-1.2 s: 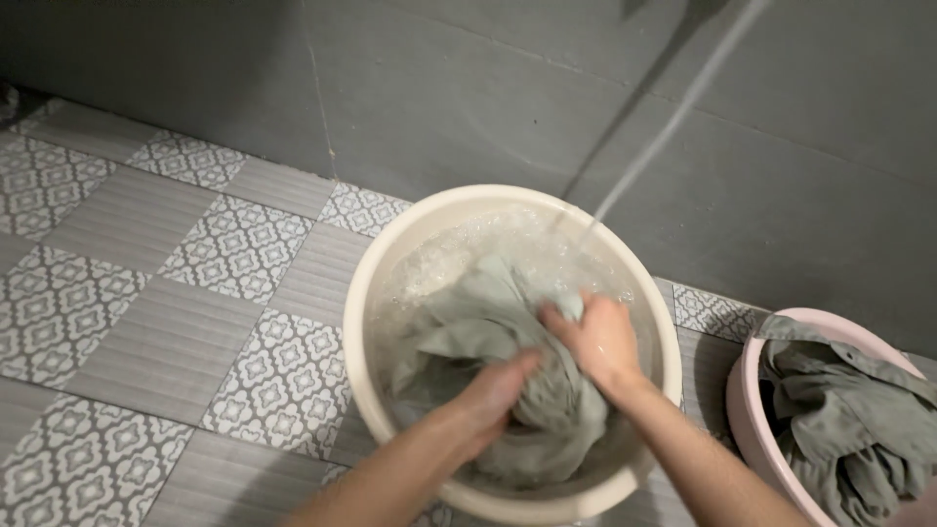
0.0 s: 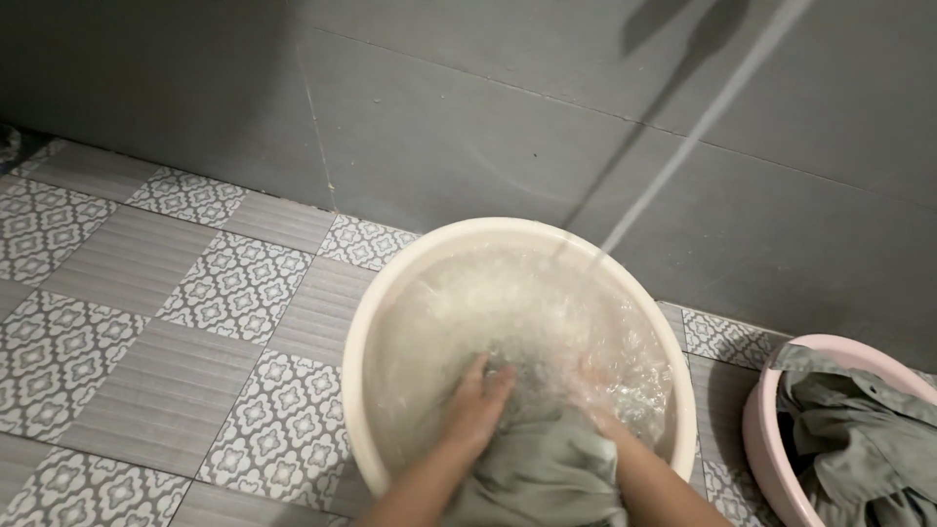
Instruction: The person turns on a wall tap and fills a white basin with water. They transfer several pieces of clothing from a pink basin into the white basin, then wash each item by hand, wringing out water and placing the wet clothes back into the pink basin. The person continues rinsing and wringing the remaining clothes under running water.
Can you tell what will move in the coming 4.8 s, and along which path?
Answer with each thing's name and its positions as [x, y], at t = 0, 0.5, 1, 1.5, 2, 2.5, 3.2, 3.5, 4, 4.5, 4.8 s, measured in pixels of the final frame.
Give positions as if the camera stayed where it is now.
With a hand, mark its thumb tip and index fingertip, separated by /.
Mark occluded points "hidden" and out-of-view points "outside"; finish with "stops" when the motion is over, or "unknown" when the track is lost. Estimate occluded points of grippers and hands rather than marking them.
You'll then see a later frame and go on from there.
light grey-green garment: [542, 454] [564, 444] [535, 449] [519, 428] [563, 374] [928, 186] [515, 385] [550, 395] [834, 252] [597, 289] [687, 346]
left hand: [512, 374]/[486, 353] [518, 363]/[541, 371] [487, 351]/[499, 367] [497, 337]/[528, 345] [491, 259]/[515, 261] [741, 245]/[666, 110] [499, 459]/[509, 395] [538, 437]/[517, 324] [500, 261]/[486, 221] [480, 284]/[486, 240] [468, 374]/[573, 391]
right hand: [541, 392]/[557, 351] [521, 333]/[526, 319] [544, 378]/[549, 353] [493, 366]/[510, 373] [561, 427]/[584, 339] outside [536, 441]/[521, 408] [589, 407]/[577, 350] outside [762, 311]/[677, 263] outside/[804, 229]

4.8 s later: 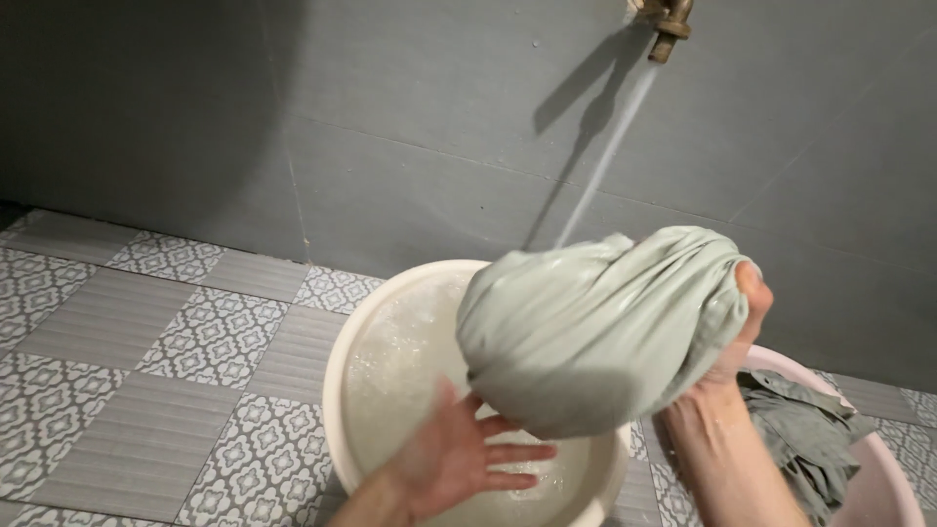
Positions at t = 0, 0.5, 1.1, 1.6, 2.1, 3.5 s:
light grey-green garment: [600, 334] [586, 270] [576, 391] [620, 334] [515, 355] [866, 414]
left hand: [440, 370]/[523, 378] [574, 294]/[570, 240] [557, 467]/[608, 454] [717, 484]/[699, 473] [576, 449]/[563, 450] [460, 429]/[466, 382]
right hand: [746, 267]/[666, 244] [647, 249]/[588, 244] [519, 313]/[520, 302] [550, 226]/[539, 270] [468, 269]/[478, 292] [871, 356]/[902, 325]

